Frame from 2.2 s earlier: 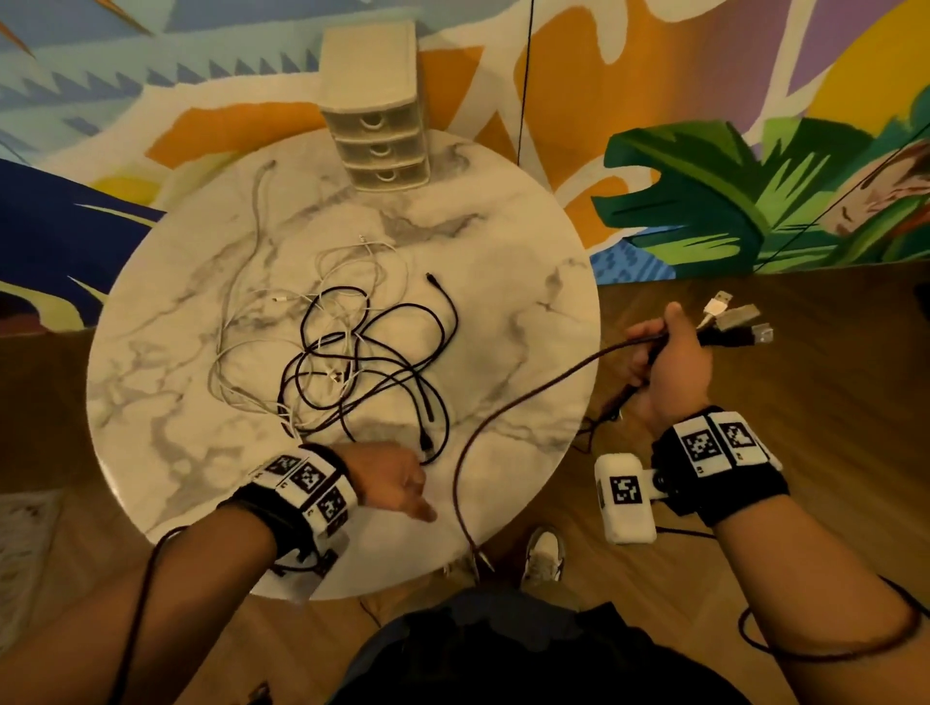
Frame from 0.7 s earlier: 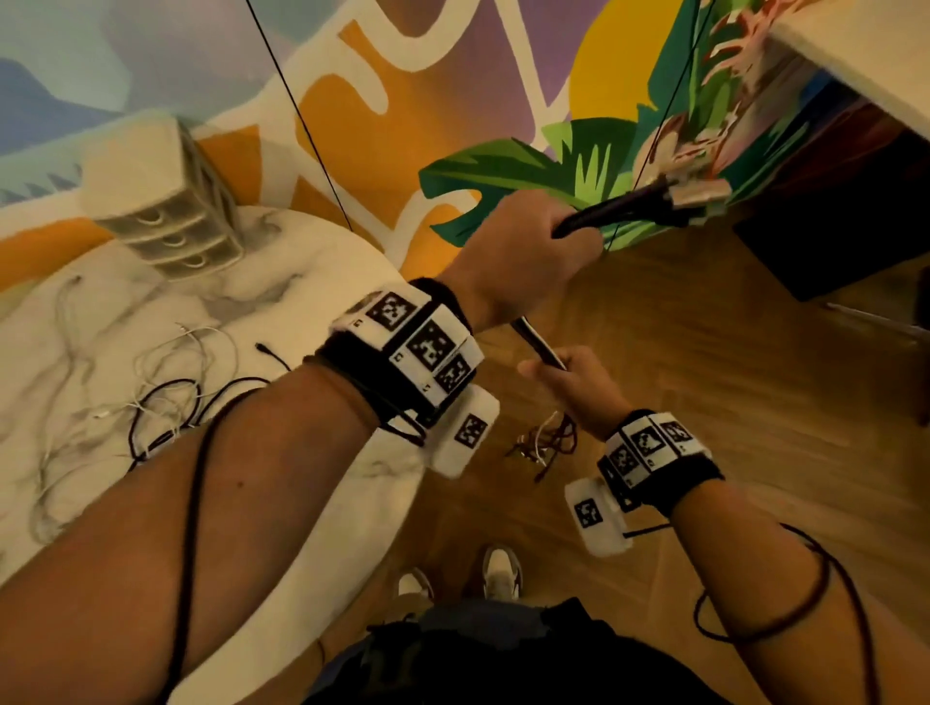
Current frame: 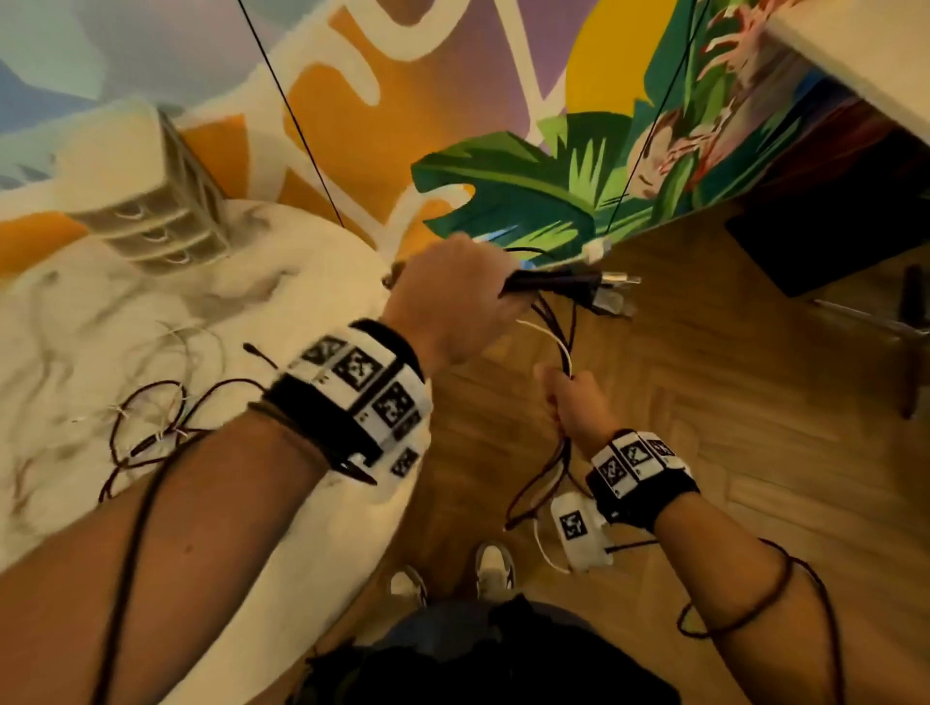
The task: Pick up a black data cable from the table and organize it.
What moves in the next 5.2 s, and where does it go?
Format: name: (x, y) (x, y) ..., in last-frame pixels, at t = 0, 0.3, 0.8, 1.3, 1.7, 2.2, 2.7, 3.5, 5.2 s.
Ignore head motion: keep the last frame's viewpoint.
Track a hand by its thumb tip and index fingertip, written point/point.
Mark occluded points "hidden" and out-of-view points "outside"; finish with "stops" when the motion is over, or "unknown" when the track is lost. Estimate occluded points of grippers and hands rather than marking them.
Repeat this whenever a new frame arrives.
bundle of data cables: (541, 286) (567, 312) (555, 240) (530, 220) (533, 240) (469, 154) (575, 221) (552, 199) (489, 425)
left hand: (544, 272)/(498, 303) (580, 317)/(546, 349) (564, 235)/(535, 262) (538, 217)/(523, 248) (544, 233)/(530, 264) (509, 124)/(503, 187) (593, 226)/(599, 276) (581, 197)/(551, 239) (552, 333)/(543, 332)
right hand: (534, 366)/(548, 399) (524, 343)/(522, 370) (527, 389)/(549, 413) (552, 437)/(567, 463) (528, 436)/(533, 440) (597, 463)/(611, 467) (521, 390)/(503, 358) (511, 411)/(525, 423) unknown

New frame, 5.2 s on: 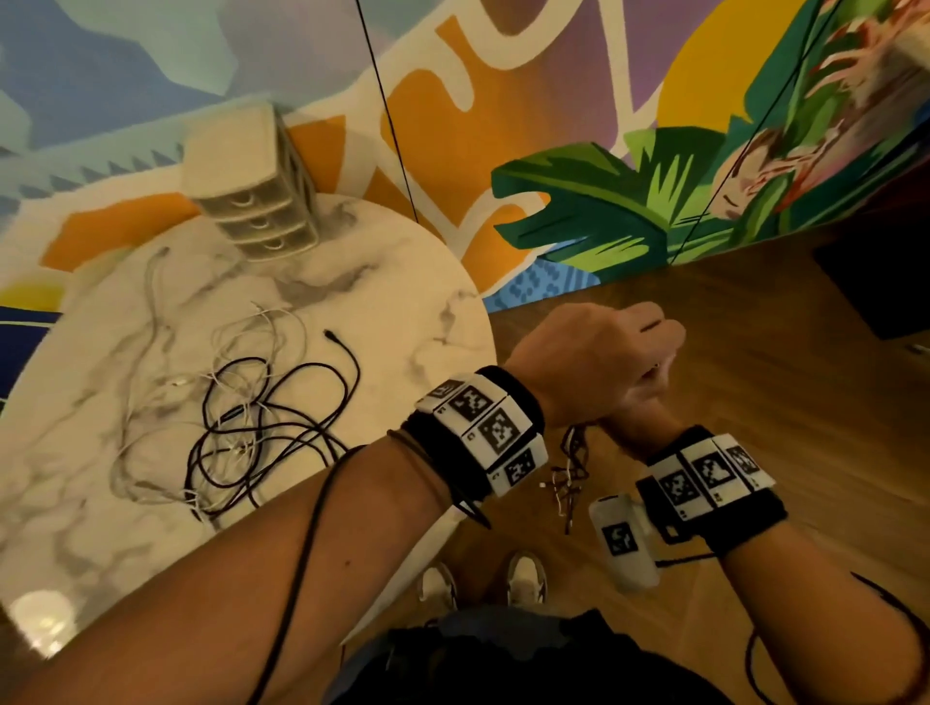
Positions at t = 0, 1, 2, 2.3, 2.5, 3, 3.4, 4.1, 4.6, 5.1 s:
bundle of data cables: (578, 443) (481, 421) (369, 425) (329, 426) (337, 418) (390, 406) (368, 420) (394, 385) (398, 376) (424, 364)
black data cable: (298, 414) (291, 432) (133, 540) (148, 563) (170, 475) (203, 461) (210, 444) (218, 438) (196, 486) (271, 478)
left hand: (656, 358)/(647, 356) (349, 490)/(328, 500) (268, 416)/(269, 415) (257, 424)/(269, 424) (280, 442)/(282, 418) (232, 438)/(243, 436) (247, 443)/(256, 446) (223, 450)/(224, 433) (286, 506)/(283, 464) (295, 494)/(295, 490)

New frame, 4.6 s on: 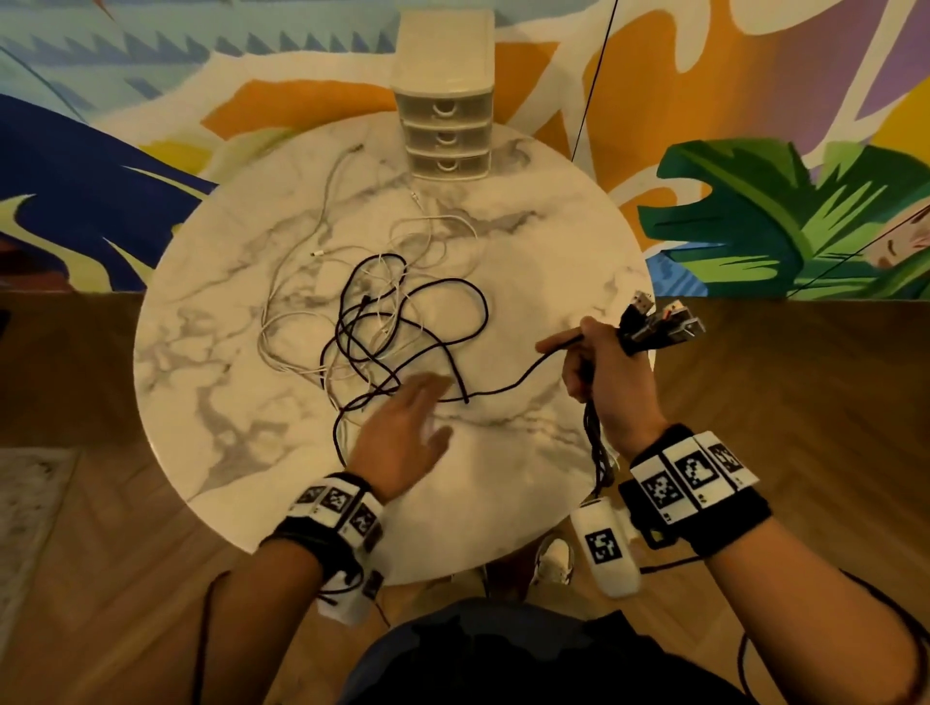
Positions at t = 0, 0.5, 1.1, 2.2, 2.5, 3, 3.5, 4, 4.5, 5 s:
bundle of data cables: (636, 337) (658, 333) (564, 358) (662, 350) (711, 358) outside outside outside outside outside
black data cable: (480, 392) (487, 403) (488, 387) (539, 390) (594, 396) (737, 427) hidden hidden hidden hidden
left hand: (447, 430)/(448, 389) (441, 420)/(434, 416) (458, 400)/(458, 388) (391, 411)/(385, 379) (573, 431)/(555, 439) (687, 496)/(693, 522) outside outside outside outside
right hand: (592, 315)/(542, 350) (620, 313)/(570, 343) (525, 354)/(495, 380) (622, 329)/(574, 362) (672, 331)/(616, 365) (922, 391)/(832, 412) outside (790, 456)/(834, 493) (799, 437)/(812, 468) (903, 409)/(915, 443)

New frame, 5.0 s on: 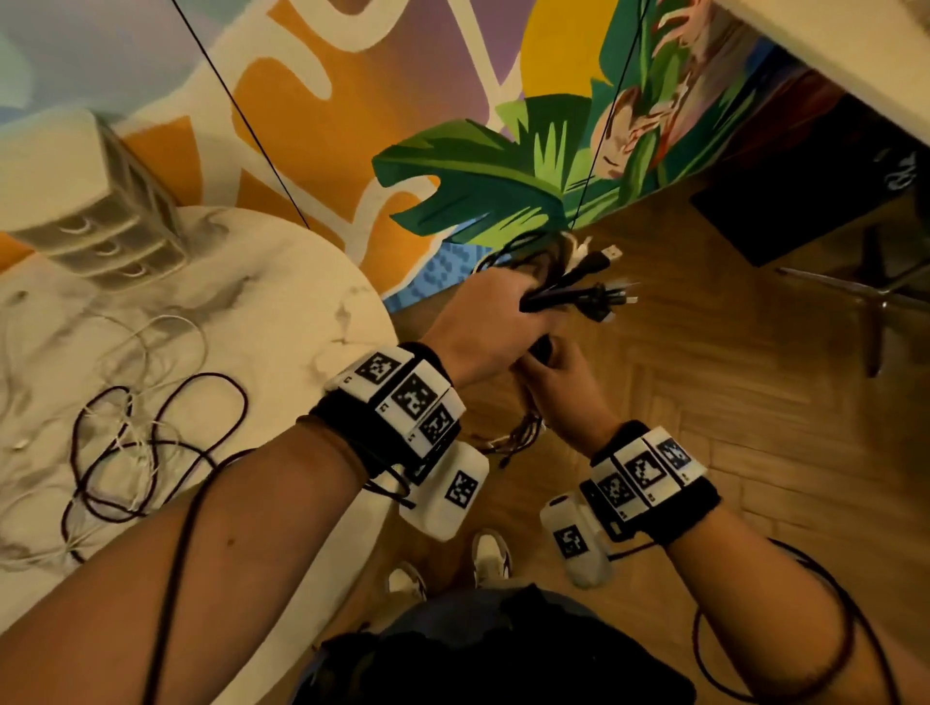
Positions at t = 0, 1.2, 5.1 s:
bundle of data cables: (549, 295) (487, 280) (444, 440)
left hand: (566, 310)/(546, 321) (483, 281)/(472, 293) (476, 337)/(468, 339)
right hand: (505, 339)/(513, 366) (487, 313)/(491, 337) (421, 367)/(415, 375)

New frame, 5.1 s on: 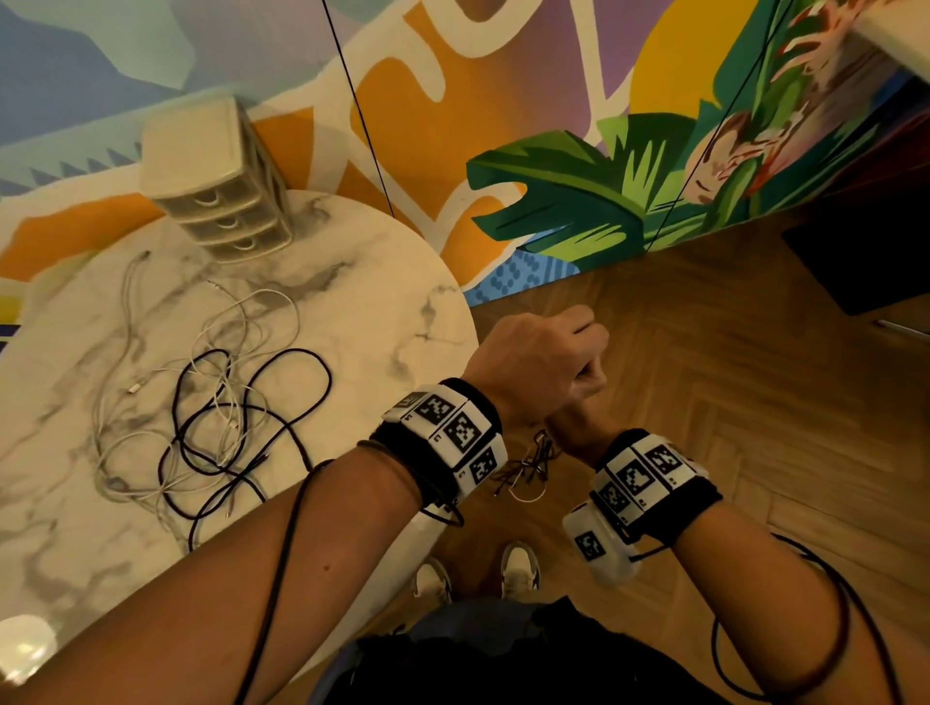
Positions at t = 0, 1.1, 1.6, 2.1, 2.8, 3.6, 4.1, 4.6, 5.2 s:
bundle of data cables: (541, 454) (490, 446) (355, 460) (367, 446) (450, 391) (370, 401) (434, 357) (476, 350) (361, 365)
black data cable: (232, 422) (191, 446) (49, 497) (55, 494) (164, 476) (151, 434) (182, 489) (129, 397) (207, 472)
left hand: (592, 357)/(581, 357) (339, 471)/(315, 475) (305, 465)/(294, 470) (304, 460)/(317, 453) (237, 452)/(244, 447) (222, 406)/(239, 389) (229, 444)/(228, 402) (123, 378)/(147, 387) (301, 440)/(294, 435)
right hand: (520, 377)/(517, 384) (456, 448)/(429, 461) (324, 474)/(321, 501) (337, 461)/(329, 452) (400, 350)/(410, 431) (339, 389)/(309, 468) (391, 344)/(364, 398) (440, 321)/(410, 388) (308, 365)/(291, 405)

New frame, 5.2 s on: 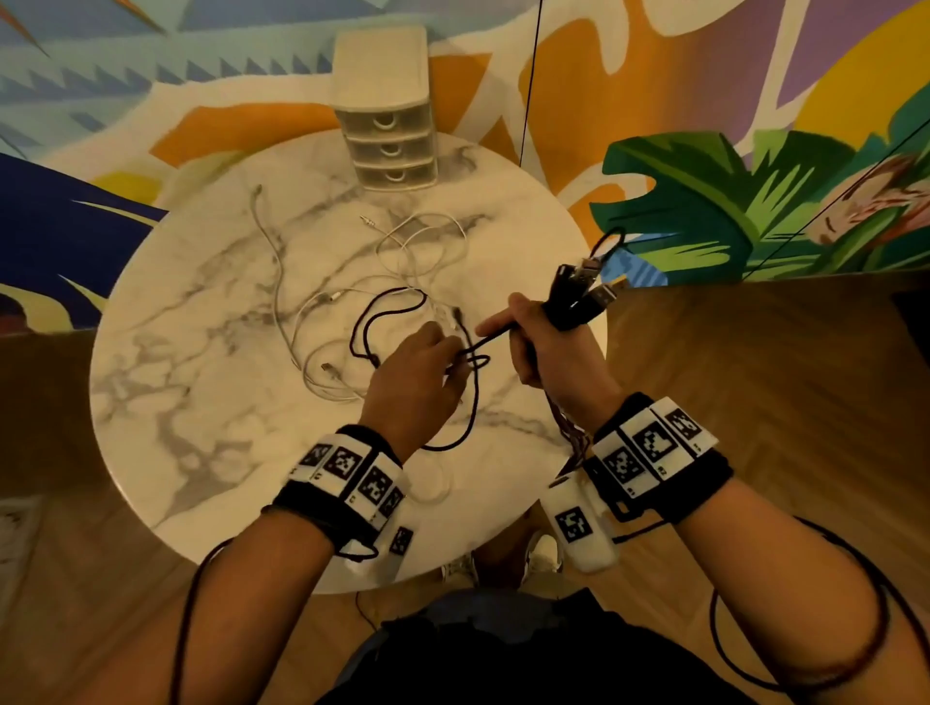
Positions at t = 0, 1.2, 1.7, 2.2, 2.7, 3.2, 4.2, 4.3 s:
bundle of data cables: (570, 305) (617, 322) (637, 318) (686, 315) (713, 323) (607, 313) (613, 320) (610, 323)
black data cable: (450, 363) (433, 397) (424, 379) (477, 381) (419, 287) (470, 315) (486, 346) (482, 353)
left hand: (467, 366)/(457, 361) (467, 512)/(471, 498) (421, 413)/(423, 408) (476, 384)/(472, 379) (340, 306)/(323, 329) (472, 316)/(455, 338) (497, 422)/(495, 453) (463, 378)/(455, 405)
right hand: (519, 293)/(485, 329) (582, 302)/(544, 332) (598, 298)/(561, 330) (659, 295)/(622, 328) (685, 305)/(663, 335) (558, 298)/(523, 338) (571, 306)/(557, 351) (566, 311)/(556, 355)

